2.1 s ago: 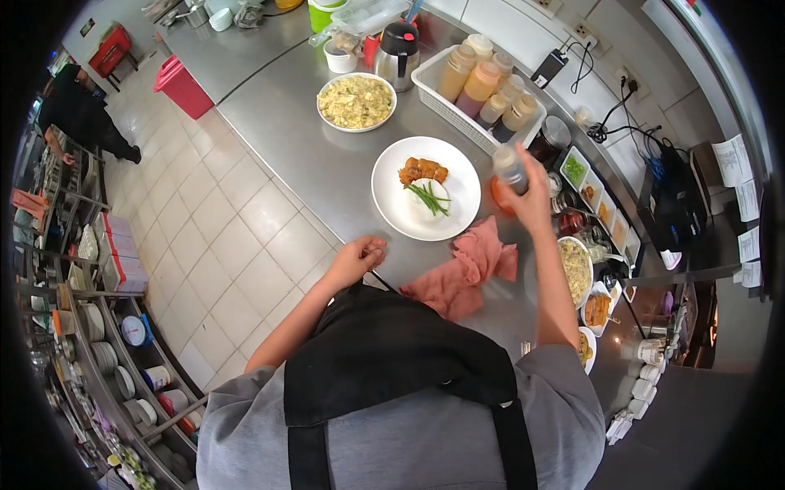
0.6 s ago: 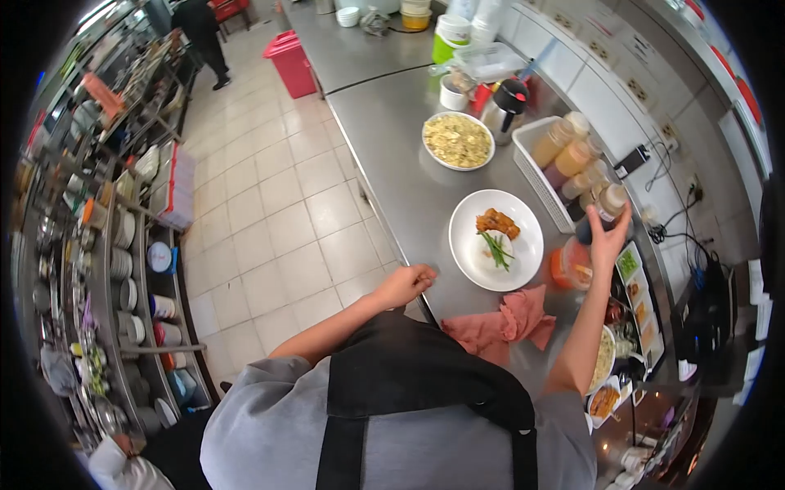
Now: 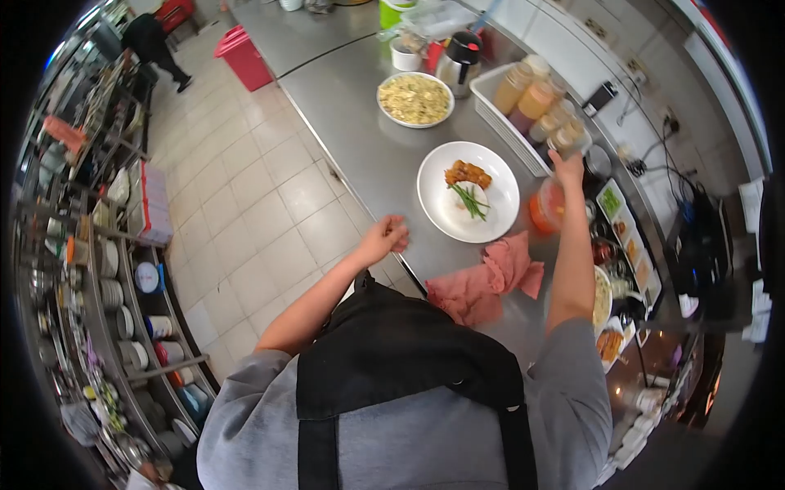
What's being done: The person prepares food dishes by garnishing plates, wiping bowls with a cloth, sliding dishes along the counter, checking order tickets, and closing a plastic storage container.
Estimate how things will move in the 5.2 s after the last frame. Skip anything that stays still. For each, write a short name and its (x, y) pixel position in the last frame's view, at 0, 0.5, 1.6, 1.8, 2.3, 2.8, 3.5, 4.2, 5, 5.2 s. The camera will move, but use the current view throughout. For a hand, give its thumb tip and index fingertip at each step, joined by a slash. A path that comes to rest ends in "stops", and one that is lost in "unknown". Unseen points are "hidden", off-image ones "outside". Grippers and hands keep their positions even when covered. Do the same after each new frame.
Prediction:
white plate with rice, meat and green beans: (467, 192) (468, 192) (444, 280) (453, 291) (450, 278) (439, 242) (514, 337) (606, 390) (637, 371) (640, 362)
left hand: (404, 229)/(404, 223) (440, 221)/(442, 204) (392, 316)/(398, 284) (400, 325)/(408, 292) (402, 315)/(406, 287) (395, 285)/(396, 257) (471, 360)/(485, 333) (570, 394)/(573, 368) (598, 389)/(592, 389) (592, 388)/(586, 388)
right hand: (551, 152)/(571, 151) (470, 302)/(471, 287) (524, 247)/(524, 239) (492, 253)/(493, 248) (495, 287)/(492, 284) (514, 318)/(511, 312) (509, 394)/(509, 380) (593, 436)/(593, 428) (629, 399)/(629, 394) (633, 388)/(632, 384)

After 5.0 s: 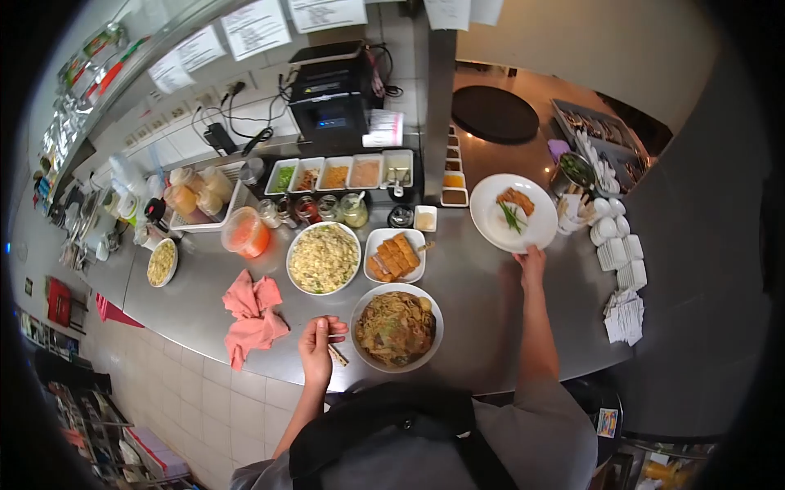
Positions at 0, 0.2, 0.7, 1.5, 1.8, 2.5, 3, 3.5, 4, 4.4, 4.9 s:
white plate with rice, meat and green beans: (513, 213) (513, 202) (521, 172) stops
wooden clothespin: hidden hidden hidden hidden hidden (455, 388) (462, 387) (465, 417) (540, 213) hidden hidden
left hand: (322, 319)/(335, 322) (323, 323)/(336, 325) (327, 352)/(341, 356) (356, 399)/(356, 376) (354, 411)/(356, 388) (348, 412)/(355, 395) (352, 409)/(358, 394) (356, 400)/(356, 383) (359, 412)/(358, 393) (333, 439)/(315, 423) (181, 332)/(174, 331)
right hand: (529, 244)/(525, 241) (527, 230)/(522, 229) (524, 226)/(523, 220) (476, 427)/(470, 420) (446, 414)/(445, 403) (454, 402)/(465, 381) (466, 396)/(470, 387) (474, 424)/(469, 420) (545, 219)/(544, 220) (520, 193)/(521, 192) (361, 278)/(357, 255)

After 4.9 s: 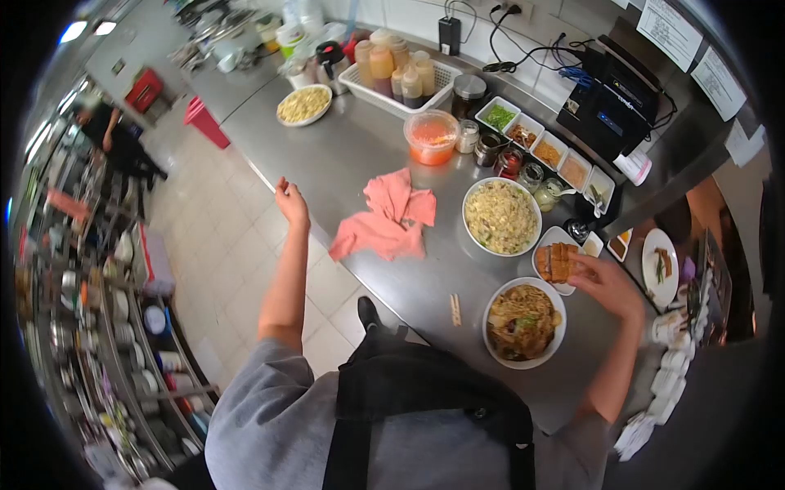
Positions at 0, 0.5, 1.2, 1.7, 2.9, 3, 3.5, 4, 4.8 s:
white bowl of fried rice: (304, 104) (304, 105) (306, 132) (310, 158) (312, 166) (313, 166) (309, 167) stops
white plastic spoon: hidden hidden (598, 199) (511, 167) (321, 140) (316, 144) (325, 150) (334, 151) (334, 160)
left hand: (290, 185)/(281, 178) (291, 119)/(300, 123) (299, 156)/(305, 159) (288, 178)/(293, 178) (302, 131)/(310, 139) (305, 135)/(310, 139) (300, 142)/(301, 143) (284, 152)/(284, 157) (280, 174)/(286, 176)
right hand: (574, 282)/(573, 257) (520, 209)/(531, 207) (615, 203)/(614, 205) (503, 207)/(513, 191) (335, 146)/(334, 142) (332, 153)/(331, 149) (338, 165)/(338, 160) (341, 166)/(340, 160) (339, 180)/(341, 176)

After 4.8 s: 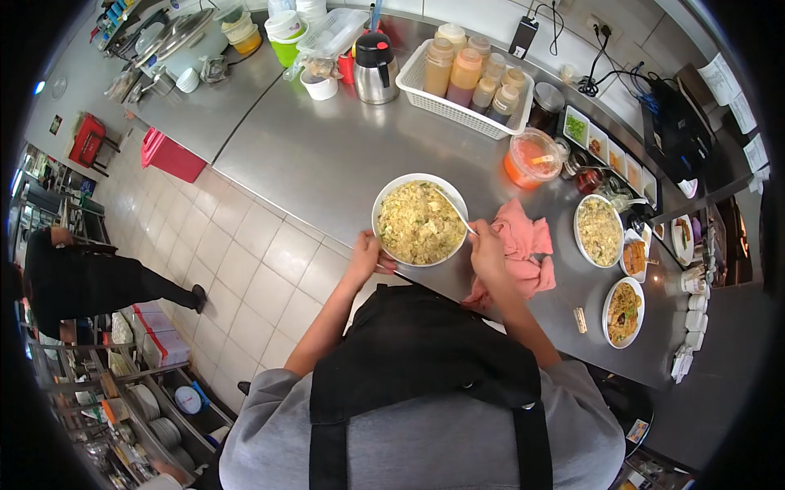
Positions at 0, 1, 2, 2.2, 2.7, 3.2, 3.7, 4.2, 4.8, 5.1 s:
white bowl of fried rice: (420, 219) (427, 218) (428, 218) (428, 220) (429, 219) (428, 223) (443, 212) (442, 210) (408, 176) (412, 175)
white plastic spoon: (455, 208) (475, 214) (500, 185) (500, 197) (480, 225) (466, 227) (554, 187) (653, 190) hidden hidden
pink cloth: (522, 232) (522, 232) (522, 232) (522, 232) (522, 232) (522, 232) (522, 232) (522, 232) (523, 203) (408, 305)
left hand: (377, 236)/(375, 233) (399, 249)/(396, 248) (384, 225)/(387, 218) (385, 226)/(387, 218) (385, 227)/(386, 217) (398, 244)/(389, 239) (431, 244)/(438, 240) (429, 243)/(422, 238) (386, 204)/(388, 202) (385, 199)/(383, 194)
right hand: (472, 234)/(472, 228) (489, 239)/(490, 231) (499, 215)/(508, 212) (509, 220)/(513, 211) (487, 250)/(490, 236) (468, 267)/(475, 239) (558, 226)/(557, 214) (652, 191)/(661, 197) (519, 207)/(526, 185) (396, 287)/(384, 292)

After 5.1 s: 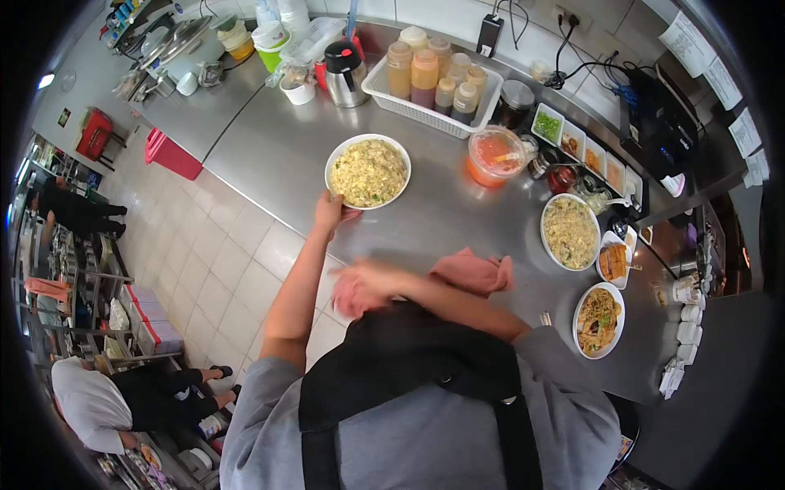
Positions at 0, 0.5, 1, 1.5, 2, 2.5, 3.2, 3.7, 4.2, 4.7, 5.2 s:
white bowl of fried rice: (368, 171) (380, 218) (384, 225) (385, 228) (389, 215) (394, 208) (391, 186) (387, 166) stops
pink cloth: (355, 294) (472, 216) (461, 220) (454, 213) (447, 205) (452, 213) (431, 236) (373, 271) (512, 221) (504, 343) (457, 287)
pink cloth: (473, 272) (473, 272) (473, 272) (473, 272) (473, 272) (473, 272) (473, 272) (473, 272) (481, 277) (435, 252) (429, 250)
left hand: (340, 193)/(341, 189) (341, 231)/(339, 220) (344, 235)/(341, 221) (353, 206)/(364, 188) (342, 213)/(345, 202) (352, 198)/(354, 208) (382, 218)/(392, 212) (380, 194)/(390, 196) (465, 289)/(478, 264) (426, 258)/(436, 249) (427, 266)/(423, 249)
right hand: (342, 275)/(333, 280) (438, 220)/(439, 215) (431, 213)/(431, 212) (373, 184)/(372, 184) (426, 192)/(429, 192) (442, 192)/(443, 195) (433, 221)/(436, 218) (353, 287)/(356, 295) (513, 217)/(504, 203) (497, 349)/(496, 343) (452, 274)/(453, 262)

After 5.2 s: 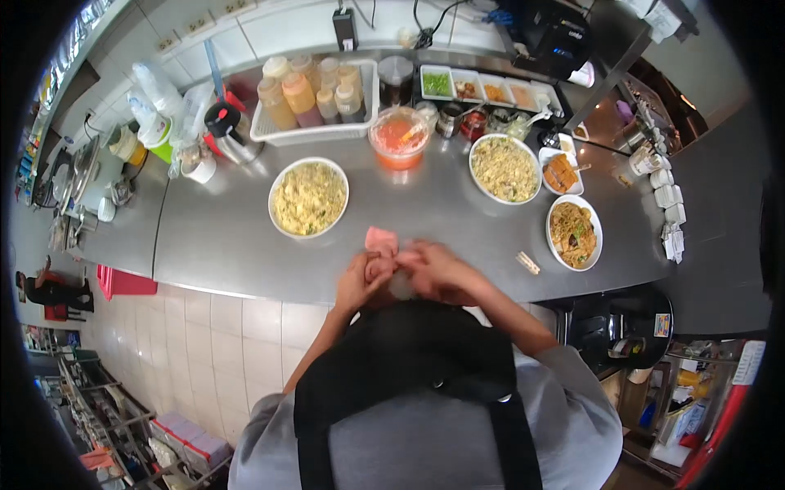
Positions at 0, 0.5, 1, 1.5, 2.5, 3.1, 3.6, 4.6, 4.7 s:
white bowl of fried rice: (309, 197) (310, 198) (356, 215) (446, 238) stops
pink cloth: (423, 274) (345, 274) (280, 261) (309, 237) (319, 237) stops
pink cloth: (381, 255) (347, 292) (289, 277) (302, 255) stops
left hand: (385, 271)/(374, 258) (324, 284)/(318, 277) (251, 265)/(258, 245) (360, 235)/(356, 210) (403, 245)/(406, 230) (402, 247)/(402, 231) stops
right hand: (412, 266)/(407, 254) (334, 205)/(335, 206) (386, 227)/(381, 220) (479, 251)/(472, 248) (484, 256)/(481, 260) (486, 249)/(481, 255) stops

